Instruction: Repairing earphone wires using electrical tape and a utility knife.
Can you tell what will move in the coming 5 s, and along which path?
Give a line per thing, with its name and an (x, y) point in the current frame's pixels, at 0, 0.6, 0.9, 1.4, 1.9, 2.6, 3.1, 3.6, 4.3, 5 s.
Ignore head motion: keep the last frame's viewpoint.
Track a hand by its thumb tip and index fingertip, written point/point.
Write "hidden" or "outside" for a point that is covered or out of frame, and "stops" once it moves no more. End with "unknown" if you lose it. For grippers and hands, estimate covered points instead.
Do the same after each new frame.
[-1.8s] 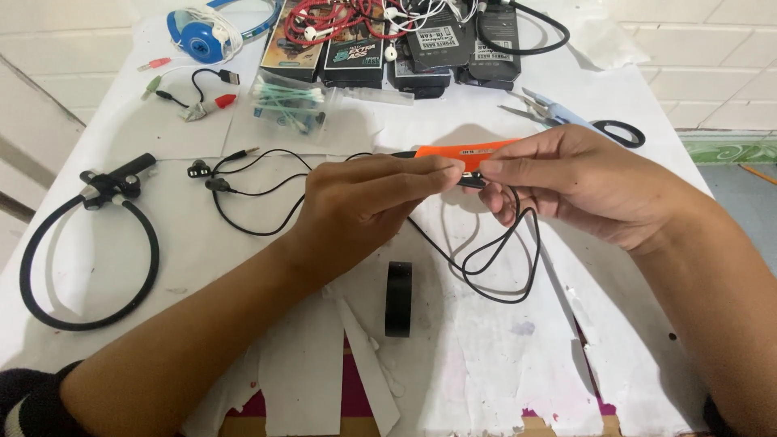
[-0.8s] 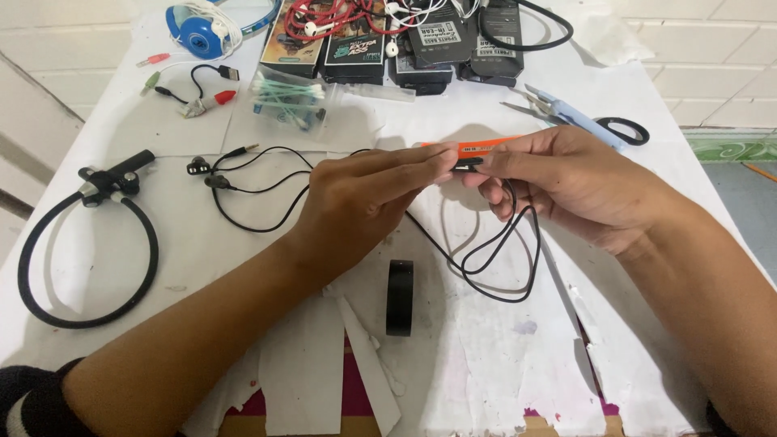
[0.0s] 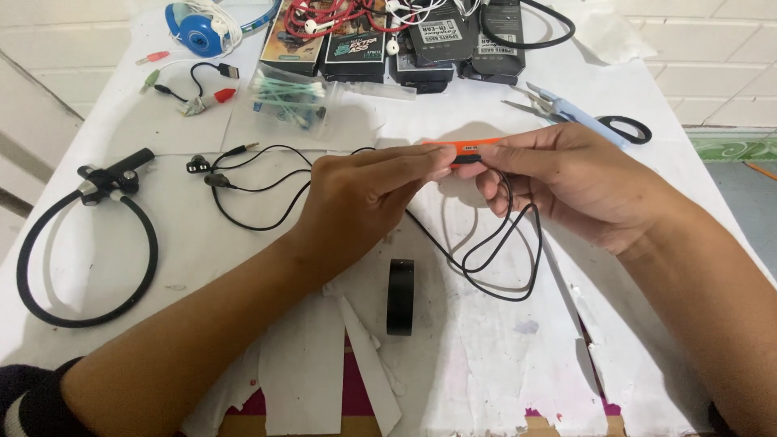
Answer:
left hand: (436, 171)/(448, 158) (435, 173)/(447, 156) (433, 169)/(443, 161) (436, 168)/(446, 149) (433, 164)/(444, 146) (430, 167)/(438, 147) (432, 164)/(439, 143) (431, 165)/(441, 145) (437, 171)/(442, 150) (436, 173)/(445, 157)
right hand: (483, 152)/(456, 174) (482, 153)/(458, 175) (485, 156)/(461, 168) (482, 160)/(485, 172) (479, 162)/(479, 163) (478, 168)/(472, 165) (477, 166)/(474, 165) (476, 166)/(471, 164) (469, 173)/(465, 168) (469, 173)/(467, 165)

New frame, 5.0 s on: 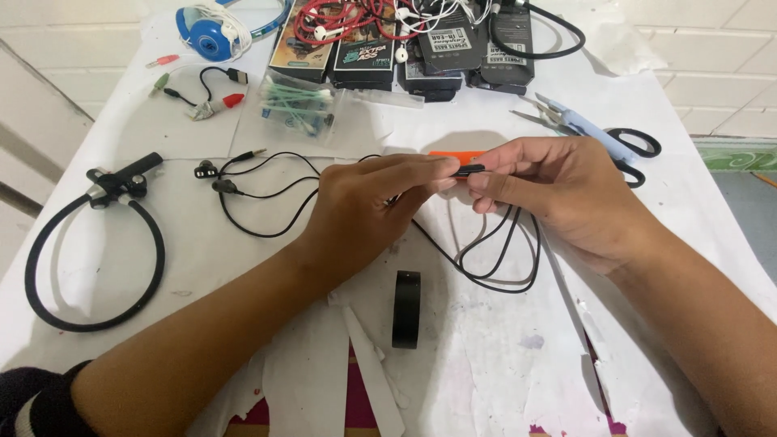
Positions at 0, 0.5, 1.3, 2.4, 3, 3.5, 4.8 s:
black wired earphones with inline remote: (470, 170) (470, 171) (466, 172) (462, 171) (463, 168) (464, 168) (451, 169)
left hand: (442, 183)/(452, 168) (441, 184)/(451, 174) (441, 181)/(450, 168) (440, 181)/(442, 173) (437, 178)/(450, 167) (440, 181)/(446, 167) (448, 181)/(451, 153)
right hand: (476, 184)/(474, 176) (477, 182)/(472, 176) (470, 186)/(468, 177) (473, 186)/(465, 161) (472, 189)/(465, 158) (470, 187)/(466, 160) (477, 173)/(474, 156)

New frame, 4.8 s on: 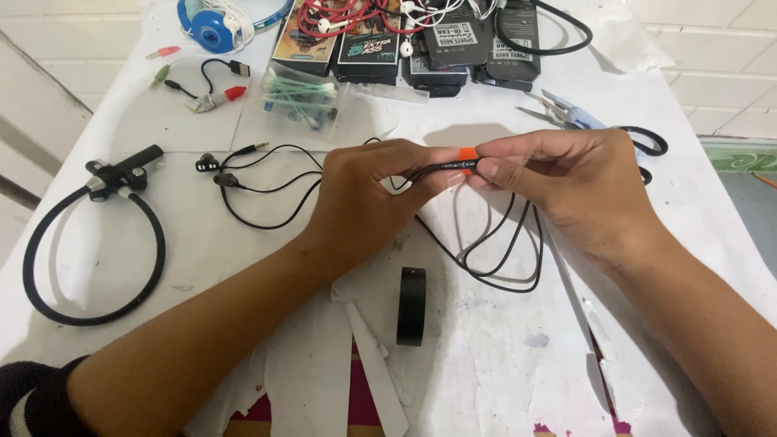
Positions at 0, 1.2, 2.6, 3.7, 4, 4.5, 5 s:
left hand: (455, 177)/(459, 148) (452, 177)/(456, 166) (447, 170)/(451, 168) (453, 174)/(450, 161) (447, 169)/(445, 167) stops
right hand: (484, 170)/(481, 152) (470, 186)/(478, 155) (466, 186)/(477, 169) (470, 183)/(476, 167) (469, 184)/(476, 168) (461, 188)/(468, 171) (466, 187)/(478, 180)

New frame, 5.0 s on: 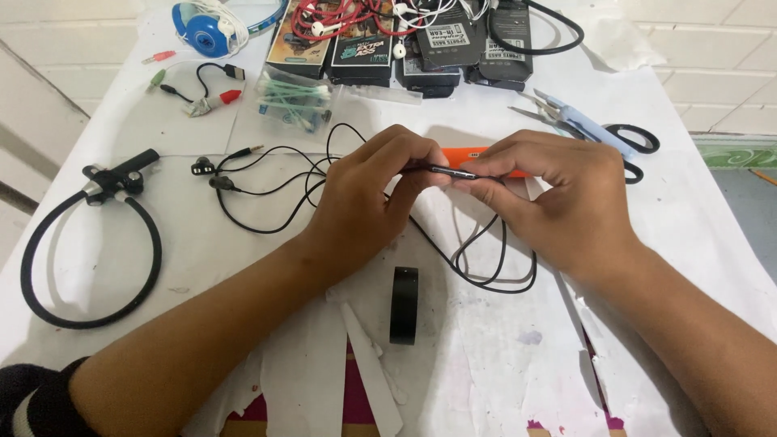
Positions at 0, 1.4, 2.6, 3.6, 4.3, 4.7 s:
left hand: (438, 166)/(434, 169) (437, 164)/(438, 163) (441, 165)/(444, 156) (441, 168)/(445, 153) (443, 174)/(445, 159) (442, 167)/(438, 166)
right hand: (459, 186)/(471, 179) (458, 179)/(464, 165) (465, 174)/(470, 163) (469, 168)/(468, 173) (467, 174)/(471, 166) (467, 174)/(476, 176)

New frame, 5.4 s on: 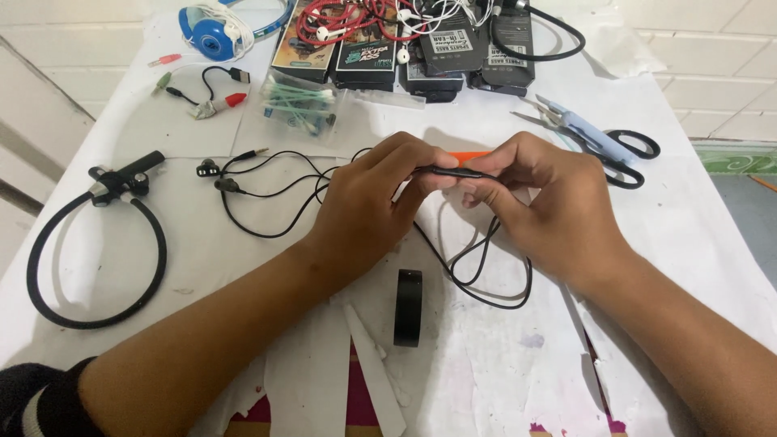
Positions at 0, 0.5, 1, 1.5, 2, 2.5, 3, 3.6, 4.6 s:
left hand: (442, 172)/(448, 165) (442, 174)/(447, 164) (439, 169)/(443, 163) (437, 168)/(440, 175) (436, 168)/(434, 181) (439, 167)/(447, 154) (431, 162)/(437, 168) (440, 169)/(451, 166) (441, 170)/(449, 173)
right hand: (464, 185)/(472, 179) (462, 186)/(479, 182) (466, 180)/(466, 174) (468, 181)/(472, 184) (464, 183)/(469, 189) (472, 172)/(475, 172) (467, 180)/(472, 173) (463, 178)/(464, 161) (469, 176)/(473, 182)

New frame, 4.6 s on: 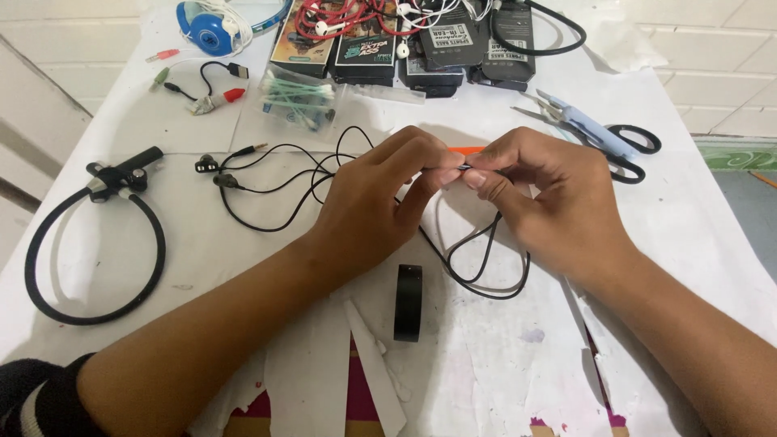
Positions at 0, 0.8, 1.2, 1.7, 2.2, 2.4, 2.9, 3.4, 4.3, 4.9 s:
black wired earphones with inline remote: (465, 168) (460, 163) (461, 160) (459, 158) (457, 159) (456, 161) (458, 162) (460, 157) (467, 152) (466, 151)
left hand: (442, 166)/(450, 168) (434, 160)/(439, 167) (437, 161)/(448, 157) (439, 161)/(448, 152) (438, 160)/(455, 151) (441, 163)/(456, 150) (449, 167)/(458, 154) (442, 164)/(446, 146) (428, 152)/(435, 151) (434, 153)/(439, 146)
right hand: (471, 172)/(475, 178) (472, 171)/(478, 171) (476, 167)/(479, 167) (473, 167)/(479, 163) (467, 171)/(470, 161) (467, 175)/(463, 163) (467, 174)/(470, 157) (473, 167)/(480, 146) stops

